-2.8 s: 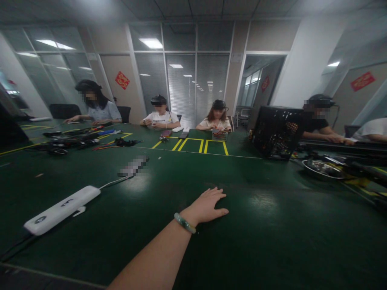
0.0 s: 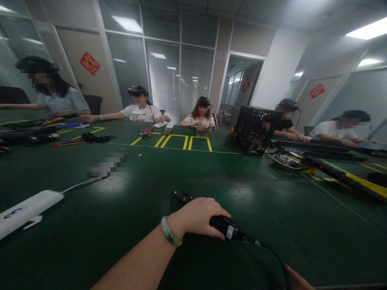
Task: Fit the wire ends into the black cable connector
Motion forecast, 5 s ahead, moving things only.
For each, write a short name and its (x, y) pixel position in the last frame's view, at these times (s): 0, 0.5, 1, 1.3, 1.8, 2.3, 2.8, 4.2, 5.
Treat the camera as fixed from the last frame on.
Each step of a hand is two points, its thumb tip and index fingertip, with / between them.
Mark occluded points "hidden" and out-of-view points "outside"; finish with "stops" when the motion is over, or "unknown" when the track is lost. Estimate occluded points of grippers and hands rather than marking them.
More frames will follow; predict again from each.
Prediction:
black cylindrical connector assembly with cable: (209, 216) (180, 190) (182, 192) (181, 190) stops
left hand: (226, 241)/(233, 219) (199, 200)/(201, 186) (202, 204)/(204, 186) (208, 196)/(209, 192) (209, 194)/(209, 192) (208, 194)/(209, 191) (209, 194)/(209, 192) (208, 196)/(209, 192) (206, 197)/(207, 195)

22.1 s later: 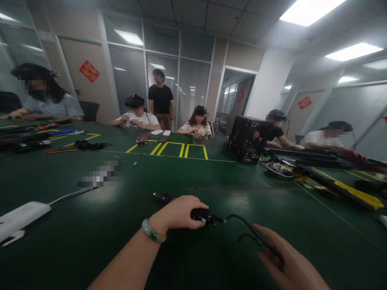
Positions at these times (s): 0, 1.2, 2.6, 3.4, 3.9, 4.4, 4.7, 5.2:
black cylindrical connector assembly with cable: (186, 208) (173, 198) stops
left hand: (203, 225)/(209, 208) (200, 204)/(201, 201) (201, 205)/(202, 204) stops
right hand: (257, 246)/(249, 224) (208, 200)/(209, 203) (206, 205)/(206, 207) stops

